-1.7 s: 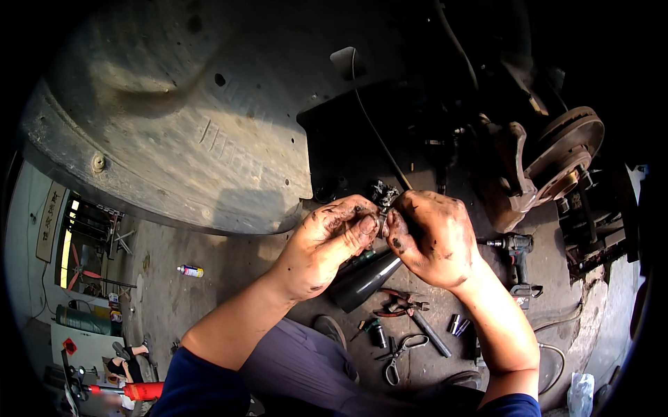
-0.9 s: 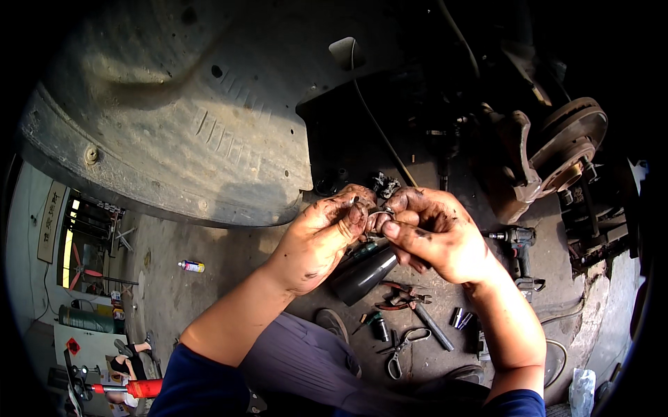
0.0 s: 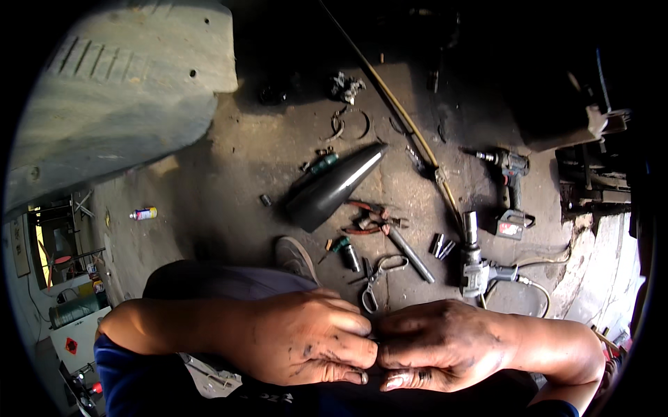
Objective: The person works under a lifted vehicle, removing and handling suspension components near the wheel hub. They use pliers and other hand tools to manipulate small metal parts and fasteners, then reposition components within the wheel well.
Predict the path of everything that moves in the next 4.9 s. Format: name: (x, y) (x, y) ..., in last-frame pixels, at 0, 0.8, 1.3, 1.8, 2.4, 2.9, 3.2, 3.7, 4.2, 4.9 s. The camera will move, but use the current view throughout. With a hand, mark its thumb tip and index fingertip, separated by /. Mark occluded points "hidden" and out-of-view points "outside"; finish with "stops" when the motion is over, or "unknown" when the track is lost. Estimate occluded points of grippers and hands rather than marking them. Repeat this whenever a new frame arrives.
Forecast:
small metal band clamp: (379, 323) (381, 335) (408, 334) (408, 299) (400, 295) (400, 295) (395, 295) (395, 276) (393, 283) (395, 336)
left hand: (354, 387)/(359, 369) (354, 356)/(381, 332) (380, 360)/(400, 322) (393, 318)/(393, 309) (388, 304)/(397, 297) (388, 304)/(399, 290) (383, 302)/(393, 291) (379, 285)/(385, 272) (378, 299)/(385, 280) (377, 343)/(384, 339)
right hand: (390, 389)/(380, 366) (402, 362)/(399, 340) (415, 351)/(423, 328) (426, 316)/(419, 299) (414, 303)/(428, 284) (416, 299)/(429, 279) (414, 309)/(424, 279) (426, 282)/(426, 252) (419, 288)/(419, 262) (414, 345)/(407, 336)

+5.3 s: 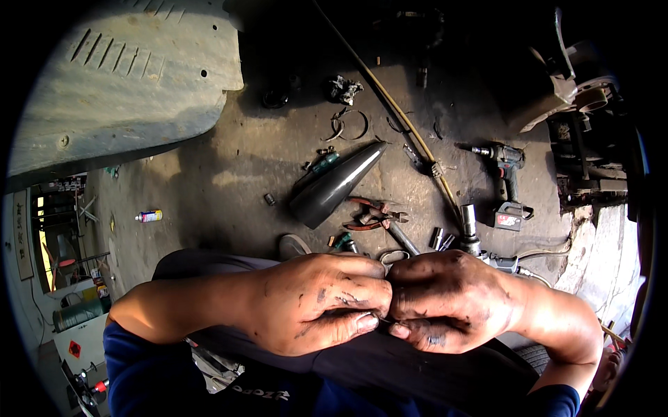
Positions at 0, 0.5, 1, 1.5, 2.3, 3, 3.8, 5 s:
small metal band clamp: (385, 320) (382, 324) (371, 309) (389, 299) (394, 266) (365, 180) (351, 204) (317, 143)
red-handled pliers: (380, 215) (380, 215) (380, 215) (380, 215) (380, 215) (380, 215) hidden (427, 197)
left hand: (366, 328)/(382, 321) (364, 333)/(368, 329) (354, 320)/(362, 313) (369, 306)/(369, 306) (376, 281)/(373, 285) (349, 207)/(361, 201) (332, 230)/(353, 210) (302, 167)/(315, 156)
right hand: (406, 343)/(393, 321) (393, 344)/(390, 322) (389, 320)/(383, 306) (409, 295)/(395, 301) (416, 254)/(403, 241) (404, 264)/(410, 261) (384, 230)/(381, 222) (431, 223)/(422, 208)

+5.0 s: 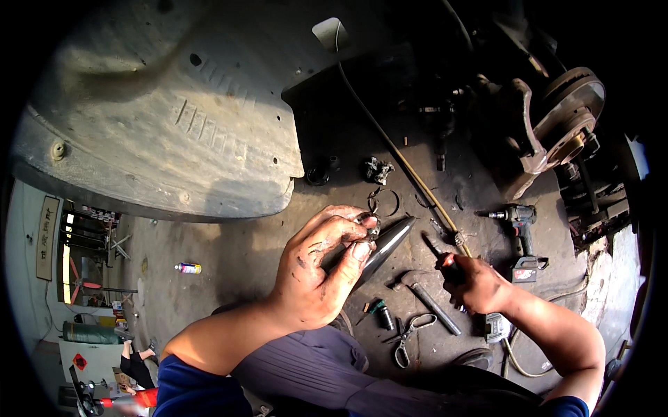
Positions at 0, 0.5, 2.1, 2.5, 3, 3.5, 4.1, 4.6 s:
small metal band clamp: (367, 227) (363, 222) (379, 241) (381, 249) (384, 259) (385, 254) (386, 250) (387, 257)
red-handled pliers: (447, 262) (454, 253) (421, 269) (422, 276) (427, 282) (425, 276) (427, 273) (428, 279)
left hand: (358, 243)/(366, 236) (356, 242)/(358, 235) (376, 261)/(378, 252) (379, 268)/(377, 261) (384, 279)/(382, 268) (383, 272)/(379, 265) (384, 268)/(379, 262) (387, 277)/(387, 264)
right hand: (450, 282)/(443, 270) (462, 308)/(437, 271) (430, 294)/(423, 267) (422, 299)/(422, 279) (422, 313)/(421, 295) (421, 308)/(418, 284) (424, 304)/(421, 278) (423, 308)/(423, 293)

